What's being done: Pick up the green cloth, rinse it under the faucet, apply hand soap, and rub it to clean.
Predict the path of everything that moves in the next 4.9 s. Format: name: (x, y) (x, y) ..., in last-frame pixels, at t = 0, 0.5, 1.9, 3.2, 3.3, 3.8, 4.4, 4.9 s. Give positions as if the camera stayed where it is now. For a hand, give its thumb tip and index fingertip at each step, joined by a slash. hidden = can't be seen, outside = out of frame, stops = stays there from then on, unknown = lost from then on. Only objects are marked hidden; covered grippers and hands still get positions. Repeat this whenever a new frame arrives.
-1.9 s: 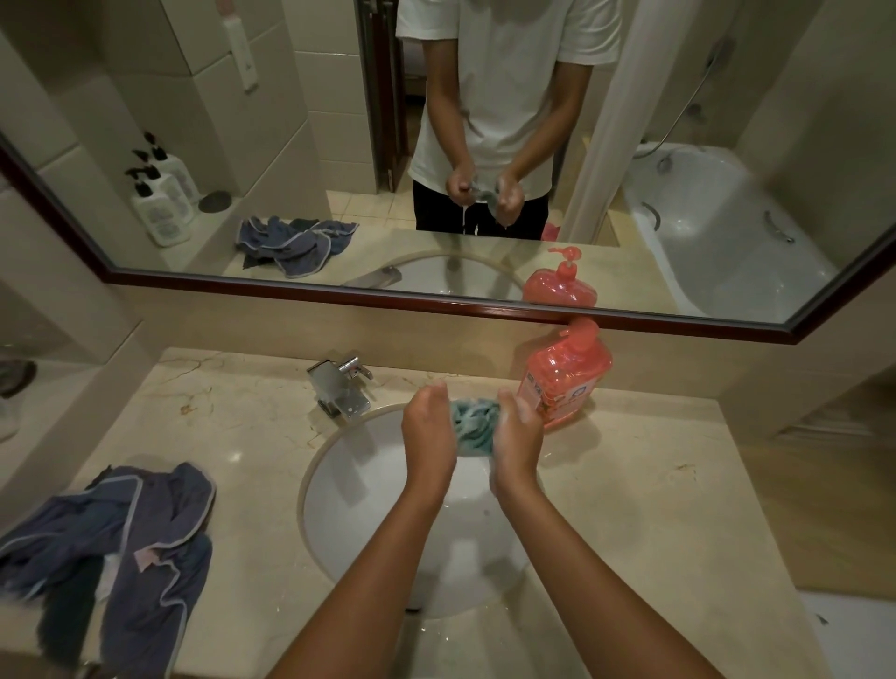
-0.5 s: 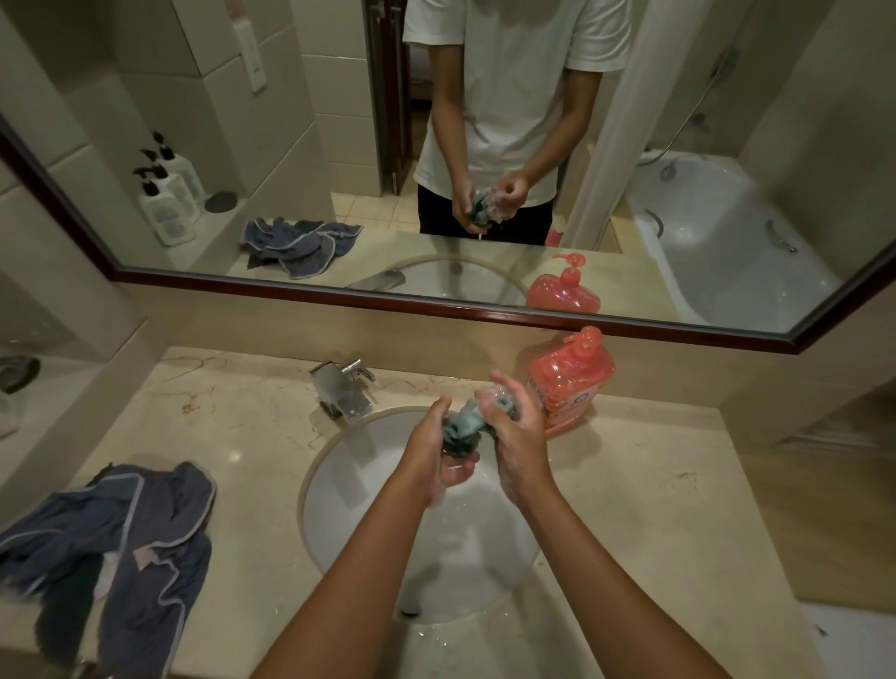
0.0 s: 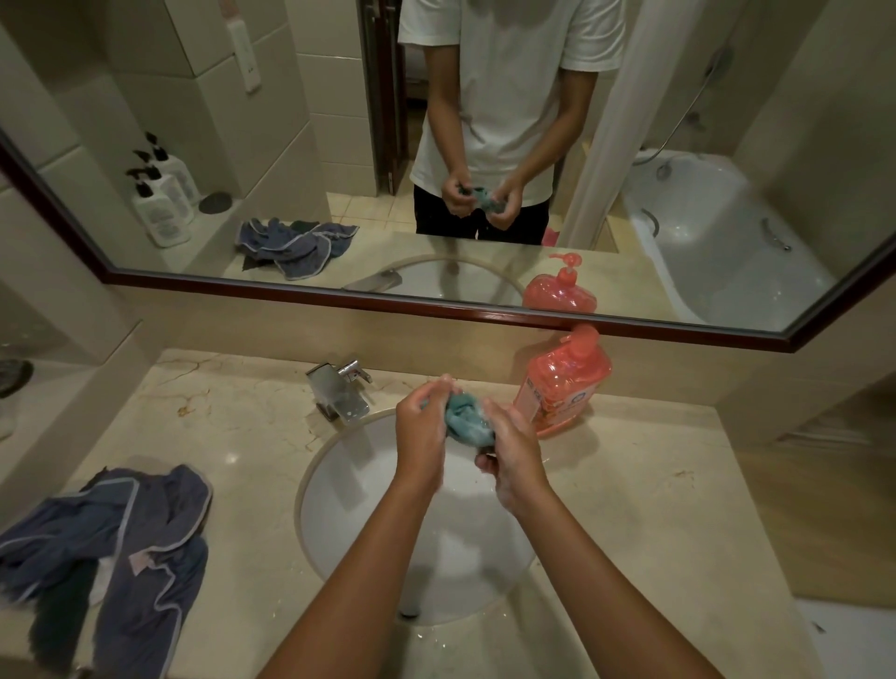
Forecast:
left hand: (444, 382)/(459, 399) (454, 385)/(471, 417) (436, 405)/(460, 422) (431, 388)/(448, 417) (439, 393)/(455, 415) (452, 398)/(460, 414) (431, 396)/(457, 425) (438, 393)/(451, 420)
right hand: (484, 401)/(477, 410) (482, 382)/(476, 402) (475, 408)/(466, 397) (473, 405)/(463, 427) (471, 406)/(460, 429) (478, 402)/(460, 422) (473, 407)/(473, 409) (472, 398)/(467, 422)

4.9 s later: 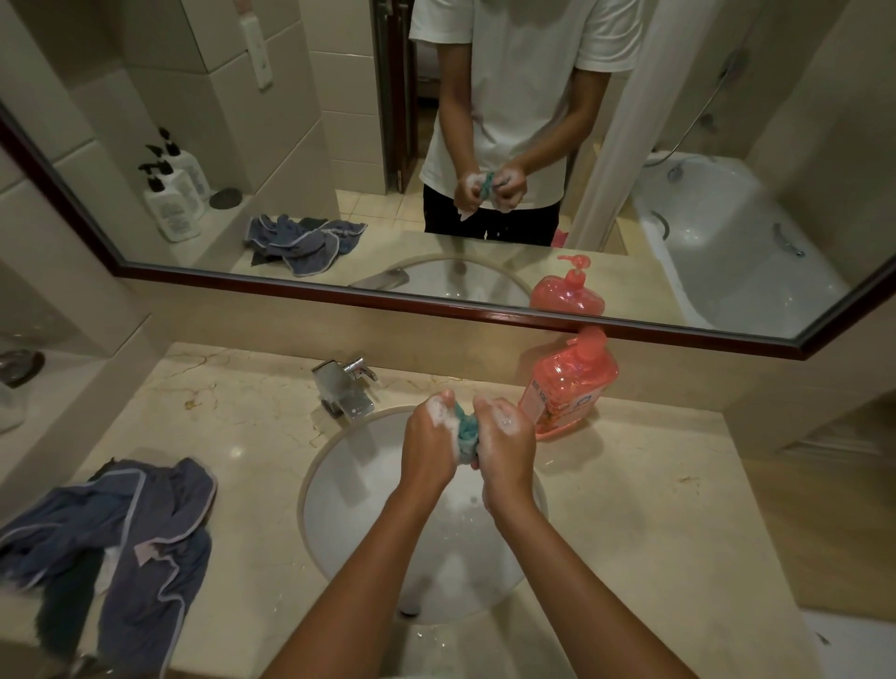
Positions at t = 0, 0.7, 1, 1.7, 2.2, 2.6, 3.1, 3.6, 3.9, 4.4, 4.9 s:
green cloth: (466, 431) (460, 429) (481, 430) (467, 410) (479, 431) (465, 434) (458, 437) (462, 431) (486, 426) (484, 423) (483, 412)
left hand: (443, 392)/(455, 420) (449, 397)/(458, 413) (470, 389)/(471, 415) (448, 395)/(456, 385) (476, 393)/(484, 424) (447, 391)/(452, 424) (450, 396)/(461, 423) (444, 384)/(456, 410) (472, 395)/(481, 421) (473, 395)/(492, 418) (475, 409)/(473, 402)
right hand: (477, 398)/(472, 422) (468, 394)/(466, 423) (494, 392)/(490, 410) (476, 412)/(482, 396) (486, 400)/(474, 410) (479, 404)/(470, 435) (476, 401)/(464, 429) (479, 406)/(457, 426) (500, 396)/(483, 414) (506, 389)/(492, 405) (491, 402)/(493, 388)

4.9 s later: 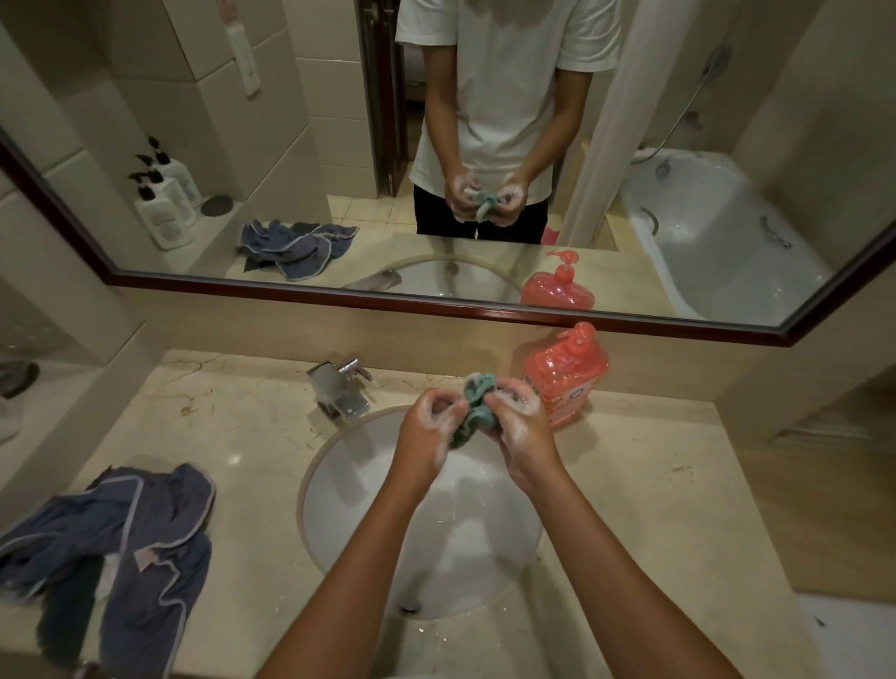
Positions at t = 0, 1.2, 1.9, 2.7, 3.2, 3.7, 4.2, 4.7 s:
green cloth: (476, 406) (468, 444) (472, 430) (469, 446) (481, 444) (474, 443) (466, 440) (454, 415)
left hand: (468, 403)/(466, 397) (463, 406)/(462, 420) (425, 383)/(442, 394) (459, 389)/(479, 420) (478, 391)/(500, 414) (466, 384)/(489, 409) (444, 380)/(461, 397) (453, 398)/(442, 383)
right hand: (484, 396)/(485, 383) (488, 388)/(483, 400) (504, 392)/(492, 387) (484, 380)/(464, 405) (500, 363)/(482, 384) (494, 373)/(476, 395) (485, 394)/(465, 398) (480, 403)/(467, 403)

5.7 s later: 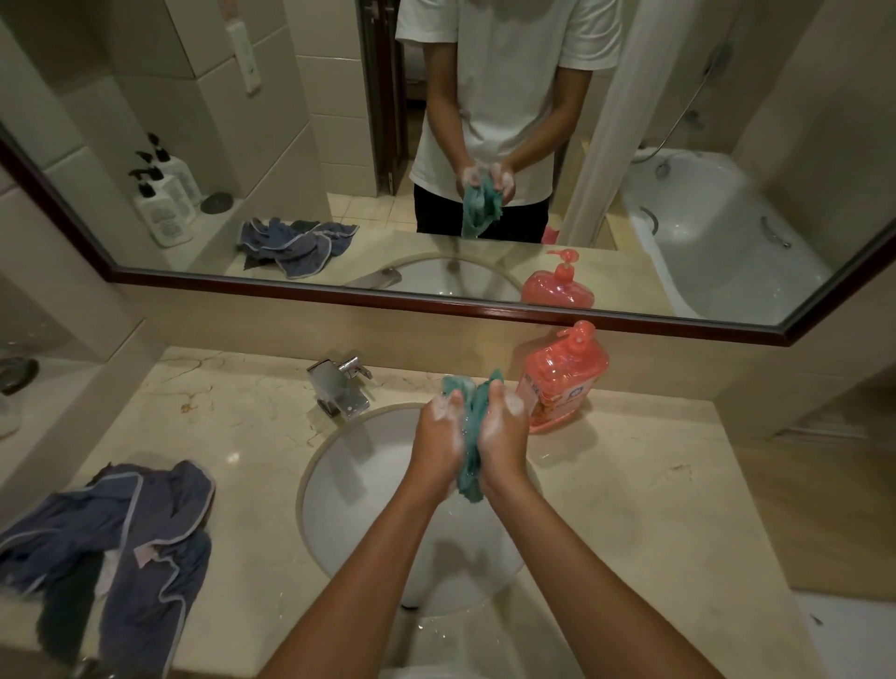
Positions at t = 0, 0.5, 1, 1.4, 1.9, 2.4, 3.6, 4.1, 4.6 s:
green cloth: (473, 430) (461, 432) (470, 432) (465, 431) (480, 431) (479, 431) (471, 439) (489, 426) (455, 421)
left hand: (456, 391)/(480, 399) (448, 389)/(470, 393) (459, 386)/(481, 397) (439, 377)/(464, 388) (445, 390)/(467, 413) (462, 394)/(467, 391) (447, 380)/(449, 376) (499, 415)/(500, 422) (427, 385)/(428, 383)
right hand: (497, 382)/(471, 397) (481, 384)/(456, 396) (486, 378)/(462, 393) (471, 387)/(459, 393) (503, 374)/(495, 373) (490, 387)/(486, 391) (500, 383)/(487, 395) (510, 354)/(491, 363) (485, 409)/(468, 404)

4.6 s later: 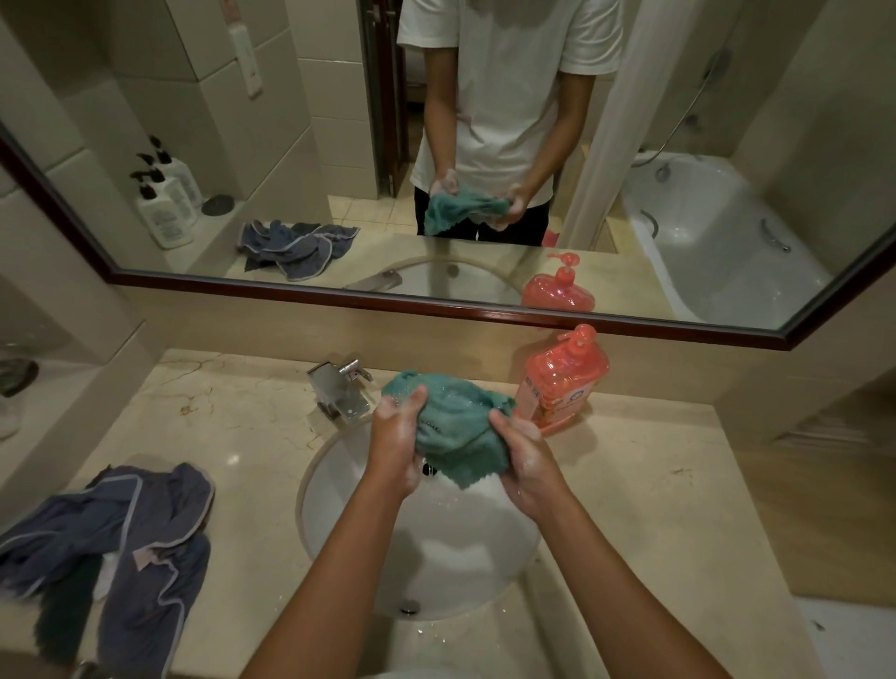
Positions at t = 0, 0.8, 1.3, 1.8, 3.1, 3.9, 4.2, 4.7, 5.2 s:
left hand: (428, 388)/(429, 386) (450, 390)/(457, 388) (454, 382)/(466, 389) (457, 379)/(474, 387) (452, 396)/(441, 386) (467, 407)/(466, 398) (461, 407)/(459, 398) (438, 393)/(442, 384) (443, 393)/(453, 404)
right hand: (486, 412)/(469, 408) (484, 385)/(473, 394) (492, 373)/(473, 400) (487, 378)/(468, 394) (512, 401)/(505, 400) (485, 394)/(473, 402) (476, 407)/(466, 414) (465, 434)/(450, 427) (480, 391)/(460, 397)

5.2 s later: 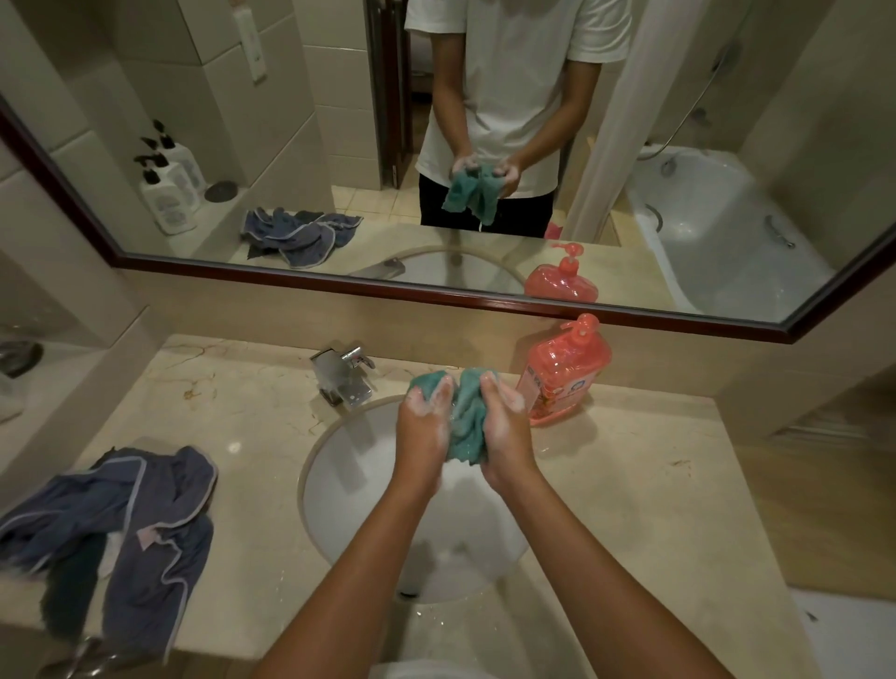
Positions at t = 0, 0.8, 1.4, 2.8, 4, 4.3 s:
green cloth: (463, 413) (409, 416) (381, 422) (369, 451) stops
left hand: (446, 379)/(456, 390) (383, 394)/(365, 390) (380, 404)/(384, 399) (339, 448)/(363, 439) (338, 429)/(366, 432) (346, 447)/(365, 444)
right hand: (483, 376)/(463, 383) (440, 419)/(440, 393) (393, 408)/(393, 395) (380, 373)/(385, 366) (378, 428)/(364, 440) (366, 433)/(360, 441)

